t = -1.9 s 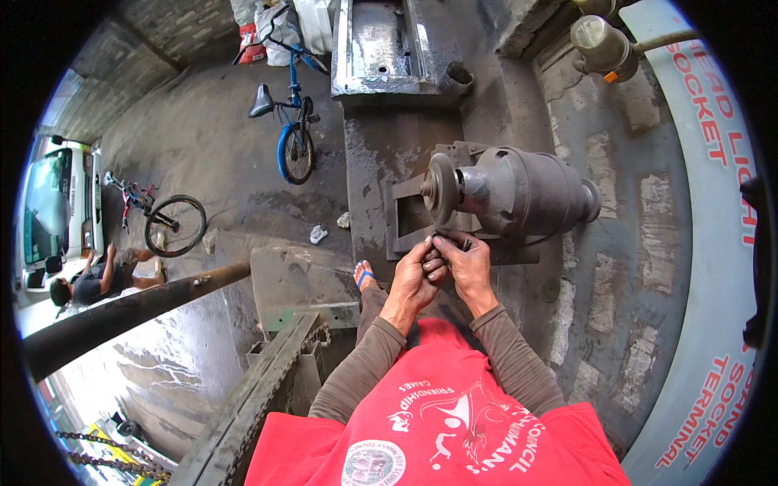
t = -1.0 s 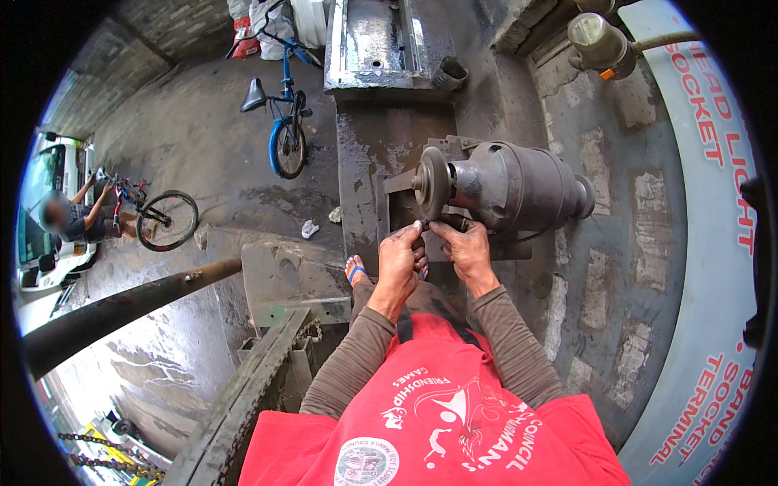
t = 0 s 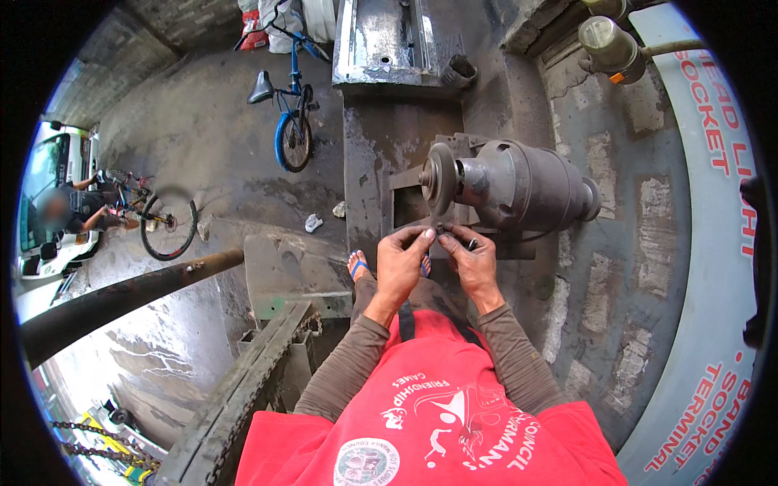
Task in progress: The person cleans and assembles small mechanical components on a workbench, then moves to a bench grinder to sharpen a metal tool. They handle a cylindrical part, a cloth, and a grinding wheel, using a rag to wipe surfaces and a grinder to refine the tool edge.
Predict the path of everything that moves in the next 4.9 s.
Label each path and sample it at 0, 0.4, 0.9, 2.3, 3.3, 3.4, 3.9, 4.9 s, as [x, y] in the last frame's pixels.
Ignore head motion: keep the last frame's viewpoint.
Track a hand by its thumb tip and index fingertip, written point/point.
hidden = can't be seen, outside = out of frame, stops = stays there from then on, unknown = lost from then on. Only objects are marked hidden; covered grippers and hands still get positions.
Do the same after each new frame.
small cylindrical metal nut: [435, 231] [433, 221] [444, 242] [439, 259] [430, 242] [425, 235] [424, 221] [431, 222]
left hand: [431, 232]/[432, 233] [429, 219]/[427, 217] [447, 255]/[446, 255] [437, 254]/[442, 265] [421, 238]/[430, 248] [417, 235]/[423, 239] [415, 218]/[423, 221] [423, 220]/[430, 224]
right hand: [443, 236]/[442, 228] [439, 224]/[438, 228] [450, 237]/[452, 247] [440, 265]/[439, 255] [437, 242]/[432, 241] [434, 235]/[431, 236] [434, 218]/[435, 231] [440, 223]/[439, 224]

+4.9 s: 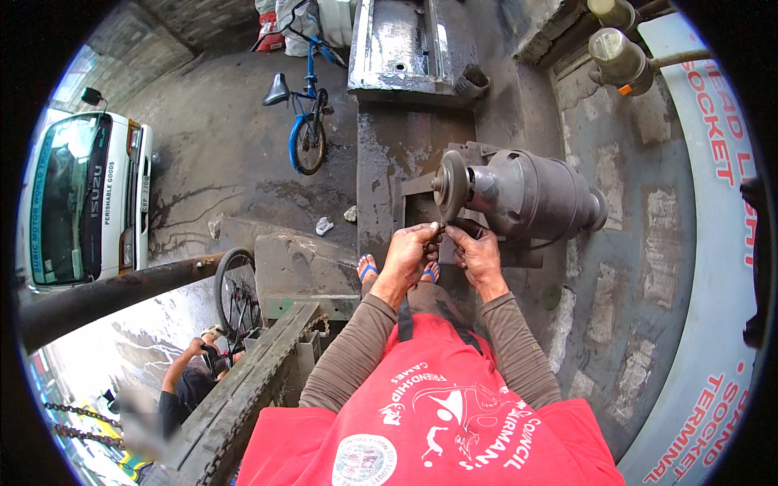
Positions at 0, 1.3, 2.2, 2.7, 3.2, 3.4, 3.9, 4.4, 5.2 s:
left hand: [434, 224]/[440, 229] [438, 228]/[438, 225] [439, 244]/[442, 248] [436, 231]/[440, 237] [438, 222]/[443, 227] [436, 222]/[440, 233] [430, 220]/[438, 225] [432, 222]/[440, 224] [440, 225]/[437, 223]

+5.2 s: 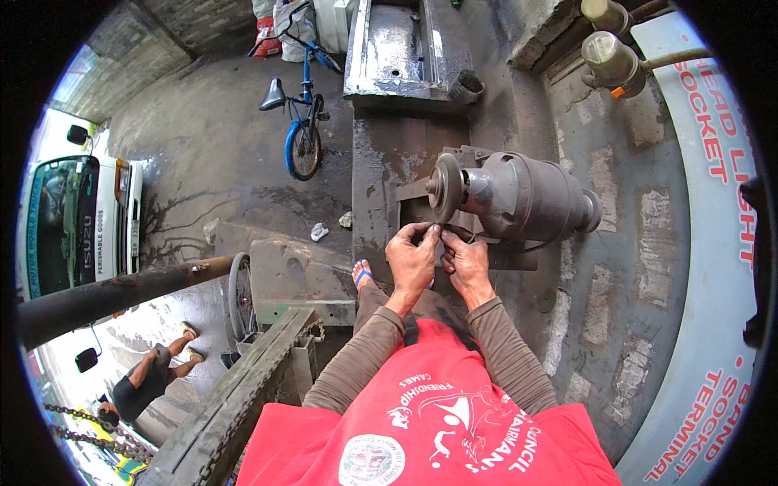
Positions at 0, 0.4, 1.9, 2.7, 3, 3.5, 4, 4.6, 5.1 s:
small cylindrical metal nut: [439, 227] [451, 249] [423, 269] [442, 260] [444, 244] [440, 234] stops
handful of small metal nuts: hidden hidden [449, 288] [470, 280] [466, 262] [470, 248] stops
left hand: [435, 228]/[431, 226] [448, 256]/[449, 253] [408, 260]/[419, 249] [434, 258]/[440, 264] [434, 240]/[440, 247] [431, 233]/[436, 238] stops
right hand: [445, 230]/[440, 232] [458, 238]/[457, 252] [427, 281]/[429, 267] [445, 270]/[448, 255] [446, 253]/[449, 240] [444, 233]/[447, 228] [445, 239]/[450, 231] stops

